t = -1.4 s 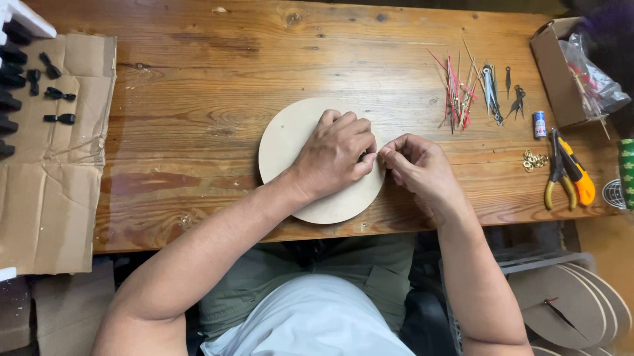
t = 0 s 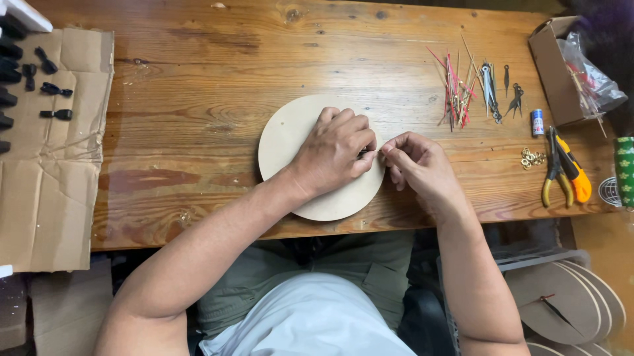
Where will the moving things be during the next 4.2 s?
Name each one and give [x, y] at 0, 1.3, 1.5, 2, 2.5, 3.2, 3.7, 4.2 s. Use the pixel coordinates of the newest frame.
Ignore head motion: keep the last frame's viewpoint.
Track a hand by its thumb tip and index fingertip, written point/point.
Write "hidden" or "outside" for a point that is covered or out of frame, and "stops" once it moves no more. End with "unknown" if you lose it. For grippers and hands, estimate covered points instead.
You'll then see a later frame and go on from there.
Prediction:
left hand: [372, 152]/[365, 154] [273, 189]/[258, 121] [267, 178]/[256, 117] [267, 177]/[255, 118] [269, 178]/[256, 119] [279, 212]/[267, 142] [300, 182]/[299, 162] [309, 178]/[315, 164]
right hand: [385, 147]/[383, 153] [394, 158]/[391, 139] [389, 158]/[390, 135] [392, 152]/[395, 132] [394, 152]/[393, 134] [391, 158]/[380, 145] [368, 140]/[369, 138] [337, 154]/[338, 153]

